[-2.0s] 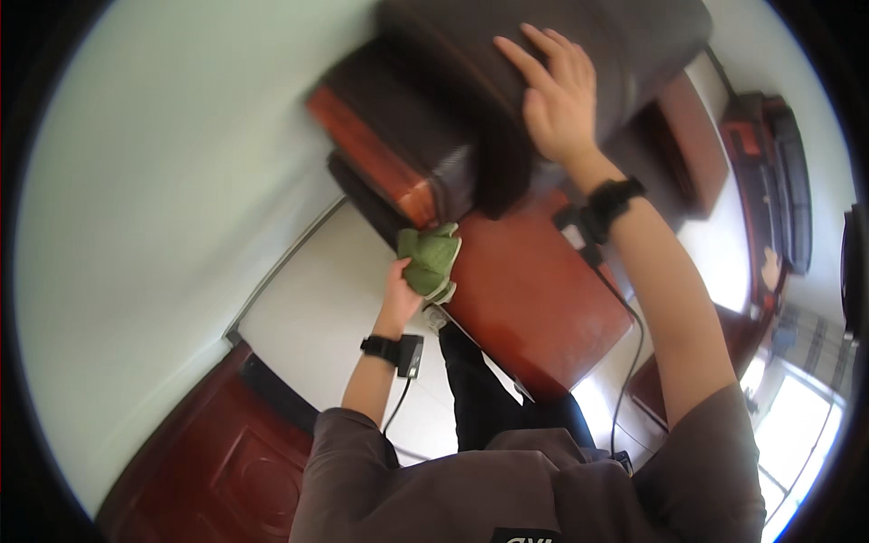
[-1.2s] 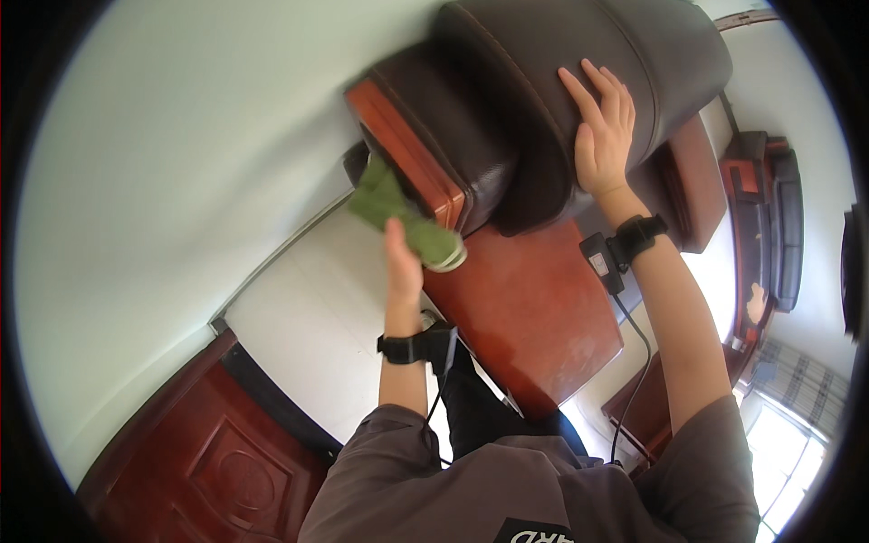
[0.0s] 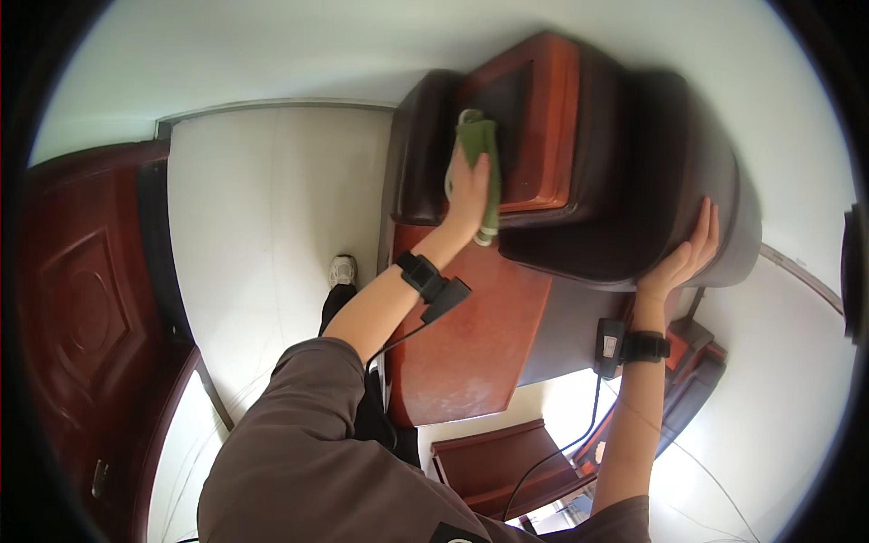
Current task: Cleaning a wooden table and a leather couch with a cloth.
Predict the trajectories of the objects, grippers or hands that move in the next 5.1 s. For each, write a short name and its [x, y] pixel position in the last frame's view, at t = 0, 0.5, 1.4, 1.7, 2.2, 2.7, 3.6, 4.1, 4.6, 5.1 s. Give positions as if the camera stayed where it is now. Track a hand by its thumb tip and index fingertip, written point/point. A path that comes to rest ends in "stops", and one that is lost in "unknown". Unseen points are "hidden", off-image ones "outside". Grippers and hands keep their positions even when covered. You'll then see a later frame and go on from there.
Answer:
green cleaning cloth: [477, 171] [534, 163] [387, 362] [372, 393] [411, 393] [415, 390] [439, 231] [445, 289] [413, 409] [416, 407]
left hand: [482, 156]/[470, 131] [547, 166]/[543, 119] [369, 353]/[387, 351] [353, 381]/[371, 378] [410, 391]/[396, 373] [420, 388]/[396, 364] [458, 205]/[444, 201] [456, 286]/[423, 246] [419, 407]/[394, 386] [419, 403]/[398, 382]
right hand: [694, 240]/[705, 195] [705, 266]/[721, 218] [640, 265]/[660, 242] [488, 373]/[495, 360] [482, 391]/[495, 380] [473, 385]/[486, 373] [458, 375]/[480, 364] [455, 375]/[478, 364] [457, 369]/[478, 359] [466, 370]/[488, 360]

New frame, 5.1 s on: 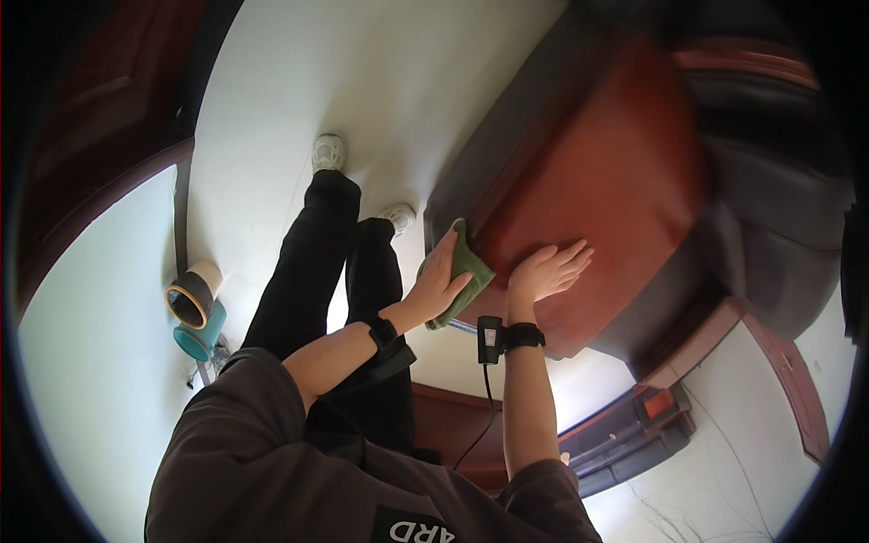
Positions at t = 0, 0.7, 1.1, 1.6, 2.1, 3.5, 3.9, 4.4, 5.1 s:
green cleaning cloth: [460, 274] [444, 197] [466, 226] [485, 205] [464, 185] [522, 149] [529, 118] [521, 114] [526, 90]
left hand: [467, 270]/[451, 226] [451, 173]/[457, 187] [464, 212]/[470, 210] [497, 195]/[493, 170] [471, 162]/[470, 164] [534, 137]/[531, 114] [531, 97]/[534, 97] [521, 93]/[527, 106] [533, 63]/[531, 83]
right hand: [552, 242]/[583, 238] [569, 269]/[600, 259] [567, 267]/[598, 261] [566, 270]/[595, 269] [567, 295]/[599, 290] [569, 289]/[596, 283] [569, 289]/[596, 282] [566, 287]/[594, 278] [551, 296]/[578, 292]

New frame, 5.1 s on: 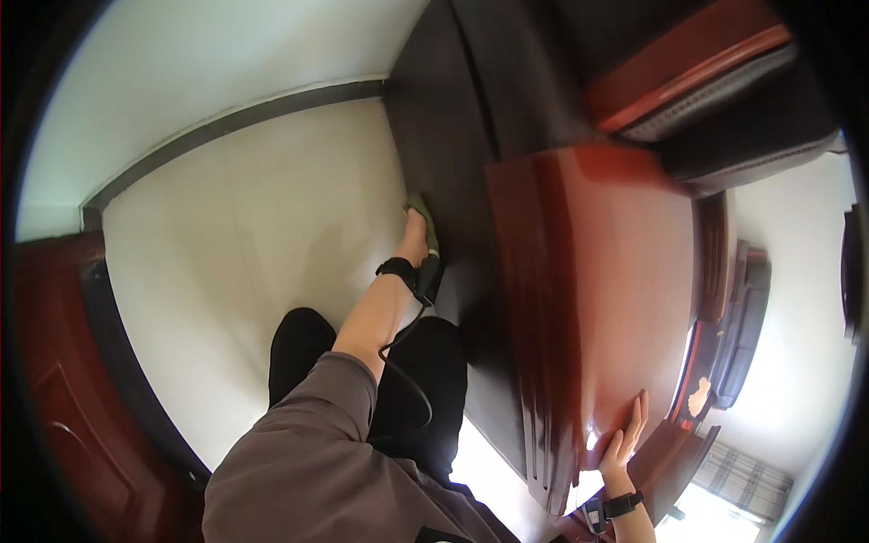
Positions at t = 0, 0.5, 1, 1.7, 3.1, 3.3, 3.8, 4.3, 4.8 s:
green cleaning cloth: [424, 224] [401, 86] [464, 231] [414, 103] [386, 463] outside outside outside [696, 480]
left hand: [405, 196]/[420, 209] [394, 59]/[406, 72] [471, 235]/[471, 193] [414, 86]/[411, 68] [337, 444]/[385, 431] outside unknown
right hand: [622, 424]/[639, 393] [620, 435]/[636, 405] [626, 430]/[643, 398] [626, 436]/[644, 404] [572, 388]/[598, 359] [618, 444]/[626, 429] unknown

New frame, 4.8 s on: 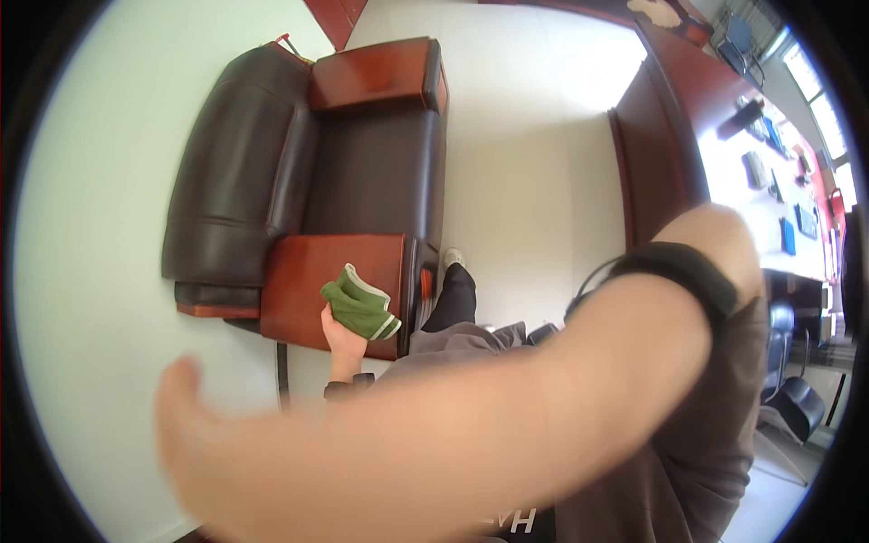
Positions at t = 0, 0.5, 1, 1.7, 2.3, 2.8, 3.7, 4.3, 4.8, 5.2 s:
green cleaning cloth: [360, 305] [384, 165] [437, 79] [446, 84] [447, 105] [427, 79] [417, 99] [407, 85] [402, 62] [374, 101]
left hand: [327, 301]/[344, 285] [368, 155]/[377, 149] [400, 57]/[423, 57] [423, 78]/[425, 77] [351, 104]/[340, 99] [350, 102]/[340, 96] [356, 91]/[348, 87] [325, 116]/[323, 105] stops
right hand: [343, 397]/[300, 403] [457, 134]/[452, 136] [444, 75]/[432, 84] [453, 64]/[441, 78] [452, 101]/[448, 106] [425, 83]/[428, 74] [414, 105]/[411, 94] [401, 90]/[397, 81] [393, 66]/[392, 58] [370, 109]/[363, 100]

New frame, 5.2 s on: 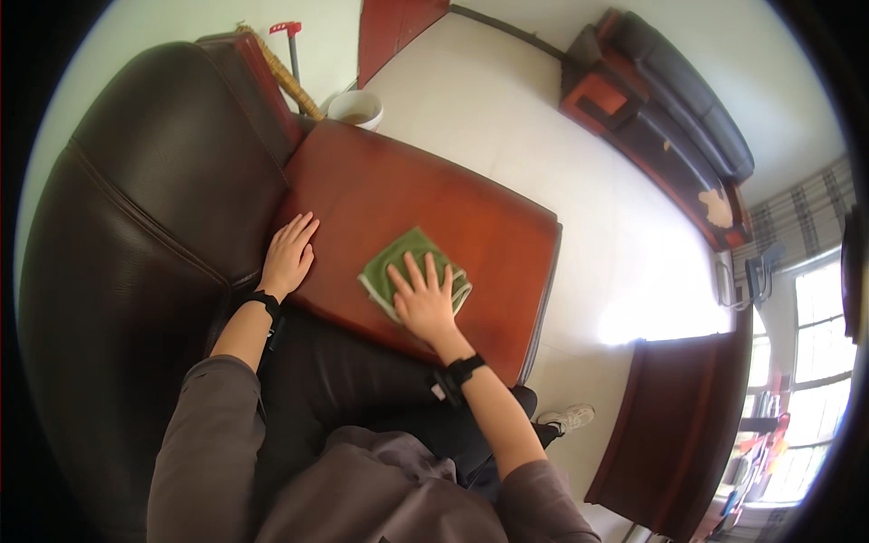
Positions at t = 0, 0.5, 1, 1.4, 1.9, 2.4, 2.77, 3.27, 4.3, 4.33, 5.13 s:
green cleaning cloth: [414, 277] [411, 310] [437, 192] [389, 199] [350, 286] [342, 266] [299, 237] [317, 203] [358, 139] [363, 142] [399, 299]
left hand: [308, 242]/[316, 216] [300, 233]/[297, 202] [319, 262]/[314, 231] [313, 257]/[306, 227] [312, 243]/[307, 220] [371, 267]/[359, 232] [314, 228]/[295, 204] [341, 198]/[330, 168] [377, 135]/[371, 118] [386, 139]/[381, 122] [417, 316]/[432, 286]
right hand: [400, 290]/[395, 262] [388, 331]/[380, 302] [415, 202]/[410, 177] [368, 207]/[364, 183] [360, 309]/[356, 277] [523, 321]/[547, 304] [517, 309]/[540, 293] [535, 324]/[549, 308] [528, 324]/[543, 312] [528, 324]/[543, 312] [542, 316]/[548, 303]

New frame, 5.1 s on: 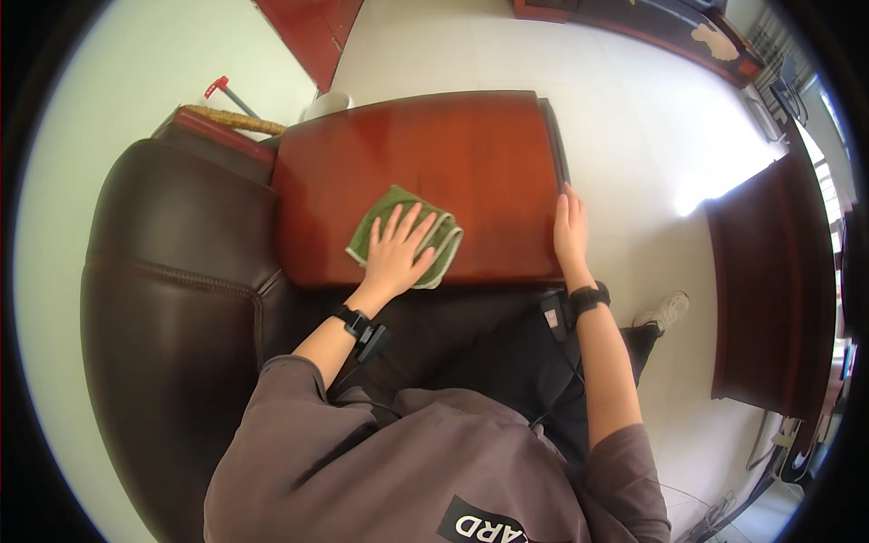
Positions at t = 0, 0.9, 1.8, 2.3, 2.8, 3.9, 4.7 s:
green cleaning cloth: [405, 238] [317, 270] [450, 265] [308, 269] [319, 214] [476, 99] [516, 220]
left hand: [430, 246]/[430, 211] [307, 251]/[316, 263] [427, 247]/[456, 241] [320, 255]/[288, 264] [345, 218]/[317, 192] [491, 91]/[480, 85] [513, 238]/[531, 215]
right hand: [560, 194]/[564, 181] [549, 192]/[552, 179] [550, 198]/[555, 184] [544, 202]/[550, 186] [553, 216]/[561, 199] [516, 206]/[532, 191] [665, 264]/[636, 239]

